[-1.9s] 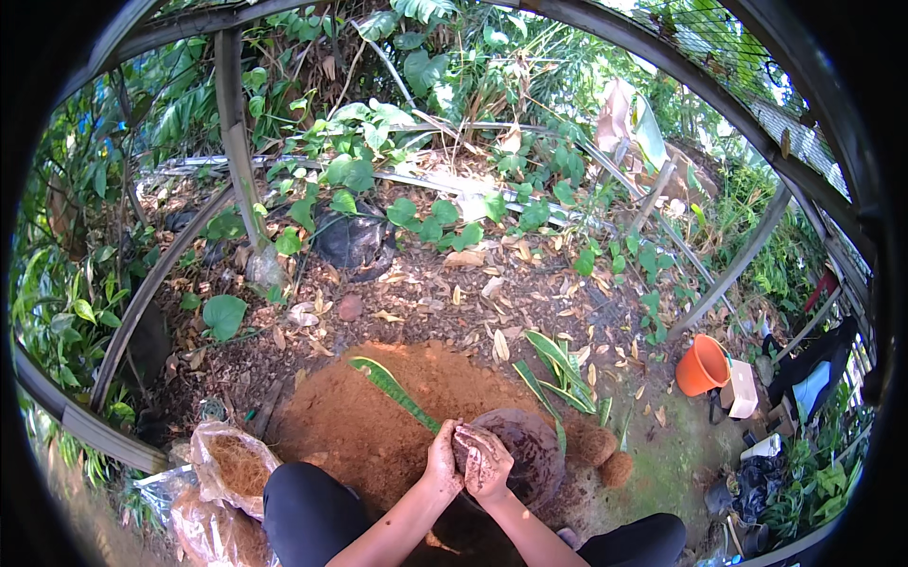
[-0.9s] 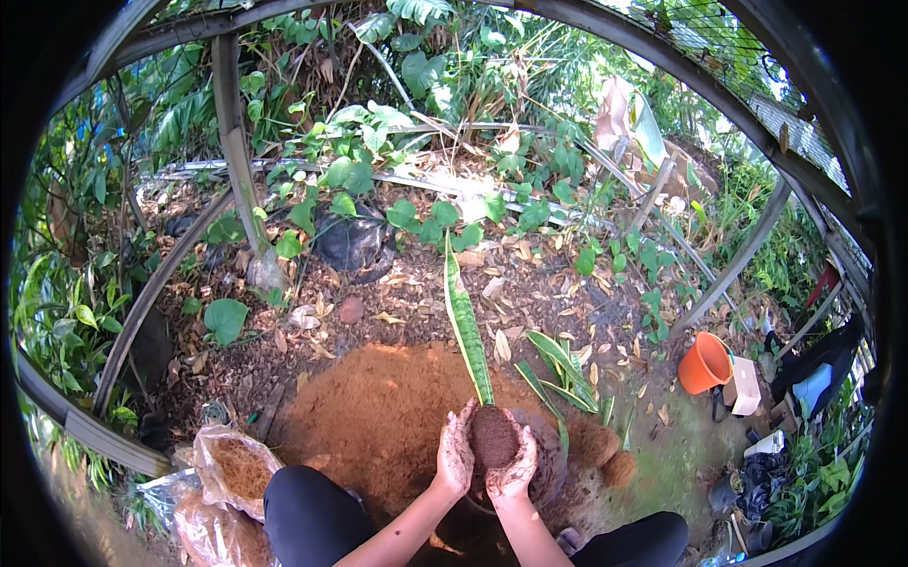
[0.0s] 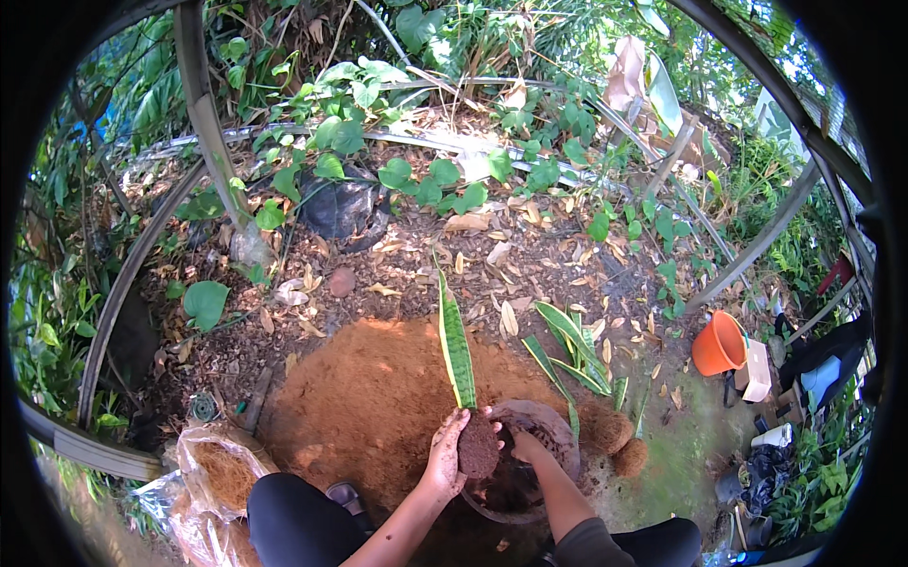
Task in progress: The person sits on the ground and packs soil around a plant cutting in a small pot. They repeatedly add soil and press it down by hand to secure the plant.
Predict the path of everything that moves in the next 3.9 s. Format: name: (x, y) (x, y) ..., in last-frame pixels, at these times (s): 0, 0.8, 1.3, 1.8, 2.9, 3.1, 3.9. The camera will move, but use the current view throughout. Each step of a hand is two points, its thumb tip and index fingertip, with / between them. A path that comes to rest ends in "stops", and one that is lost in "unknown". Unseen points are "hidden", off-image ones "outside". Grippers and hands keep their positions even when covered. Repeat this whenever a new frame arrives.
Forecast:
right hand: (510, 454)/(510, 431) (516, 465)/(516, 449) (514, 481)/(510, 472) (521, 472)/(522, 468) (513, 493)/(515, 482) (525, 457)/(515, 459) (536, 441)/(521, 428)

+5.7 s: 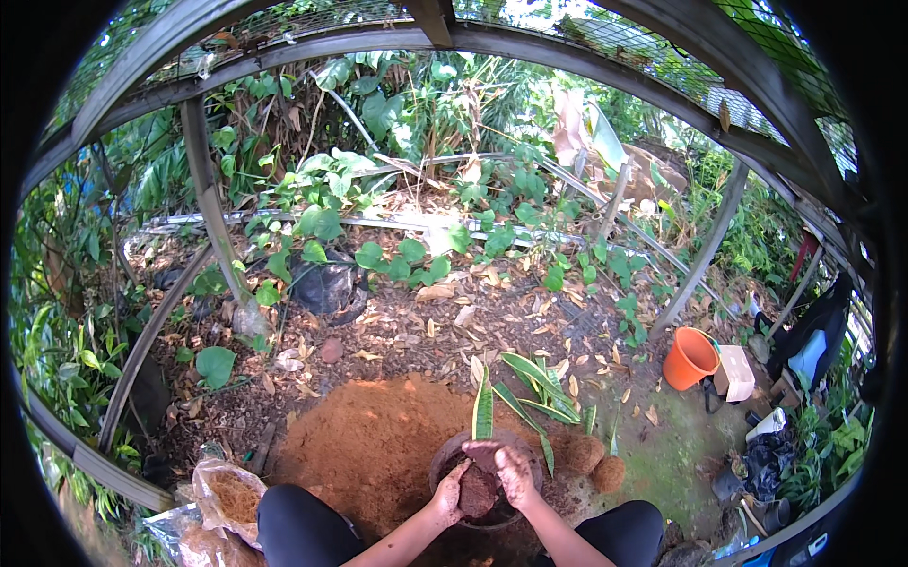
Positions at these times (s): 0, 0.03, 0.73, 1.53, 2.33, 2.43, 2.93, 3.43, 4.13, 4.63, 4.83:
snake plant cutting with soil ball: (478, 482) (479, 482) (469, 474) (466, 474) (466, 475) (464, 474) (464, 475) (464, 475) (461, 468) (451, 456) (448, 454)
left hand: (463, 460)/(483, 461) (464, 461)/(483, 460) (456, 458)/(469, 456) (458, 457)/(470, 454) (448, 453)/(469, 451) (447, 453)/(469, 450) (454, 455)/(469, 452) (452, 456)/(470, 450) (444, 447)/(469, 442) (422, 441)/(454, 439) (414, 437)/(452, 437)
right hand: (502, 451)/(478, 449) (492, 461)/(470, 458) (464, 477)/(463, 459) (460, 476)/(466, 453) (499, 460)/(494, 439) (468, 476)/(468, 450) (465, 477)/(465, 455) (464, 479)/(466, 454) (465, 486)/(465, 456) (451, 503)/(446, 474) (453, 505)/(444, 479)

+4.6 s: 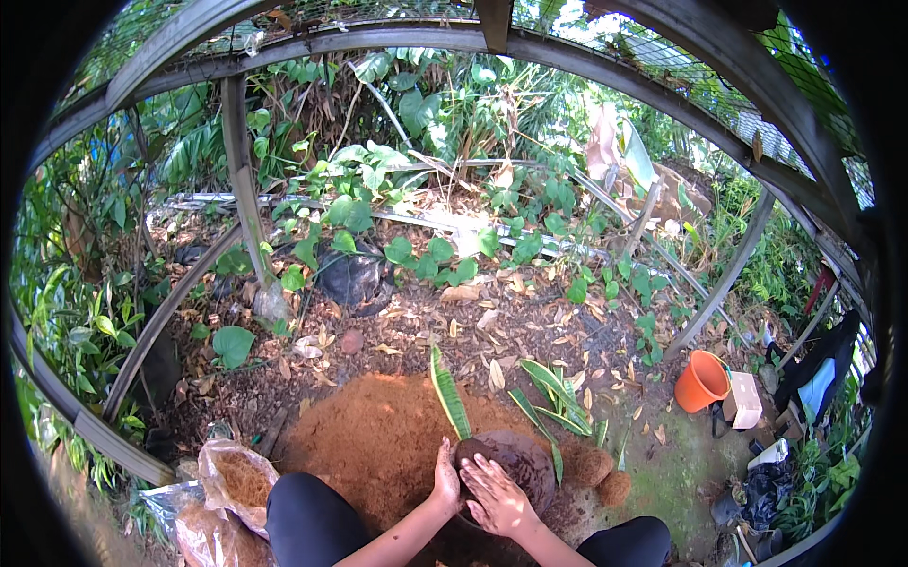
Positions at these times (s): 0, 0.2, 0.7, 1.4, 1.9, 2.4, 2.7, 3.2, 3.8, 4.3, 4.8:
snake plant cutting with soil ball: (470, 456) (467, 453) (475, 454) (489, 475) (489, 474) (488, 471) (487, 466) (474, 459) (469, 450) (476, 455) (483, 466)
left hand: (441, 439)/(472, 440) (434, 435)/(471, 438) (444, 434)/(480, 438) (465, 445)/(488, 444) (468, 445)/(491, 443) (469, 445)/(497, 443) (463, 444)/(499, 441) (448, 434)/(490, 429) (443, 429)/(477, 424) (450, 430)/(483, 434) (469, 444)/(488, 438)
right hand: (467, 502)/(465, 473) (468, 505)/(463, 478) (474, 502)/(467, 478) (499, 484)/(496, 458) (512, 456)/(497, 444) (507, 470)/(508, 441) (508, 485)/(521, 442) (479, 505)/(485, 462) (474, 512)/(472, 480) (476, 501)/(482, 466) (514, 461)/(494, 441)

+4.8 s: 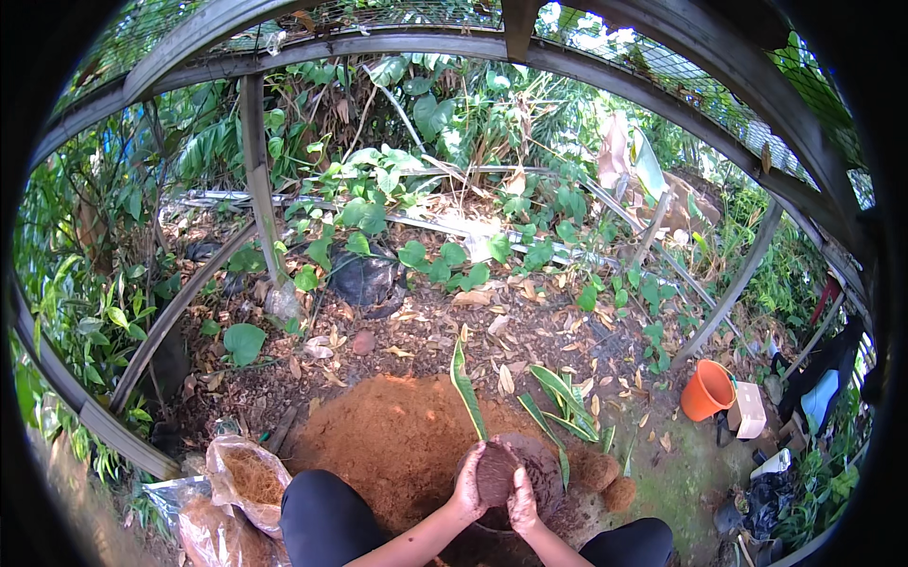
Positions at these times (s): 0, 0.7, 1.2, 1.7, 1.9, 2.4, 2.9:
right hand: (525, 463)/(506, 443) (501, 481)/(503, 448) (487, 488)/(497, 452) (494, 485)/(503, 451) (498, 488)/(499, 457) (530, 461)/(510, 453) (533, 464)/(519, 447)

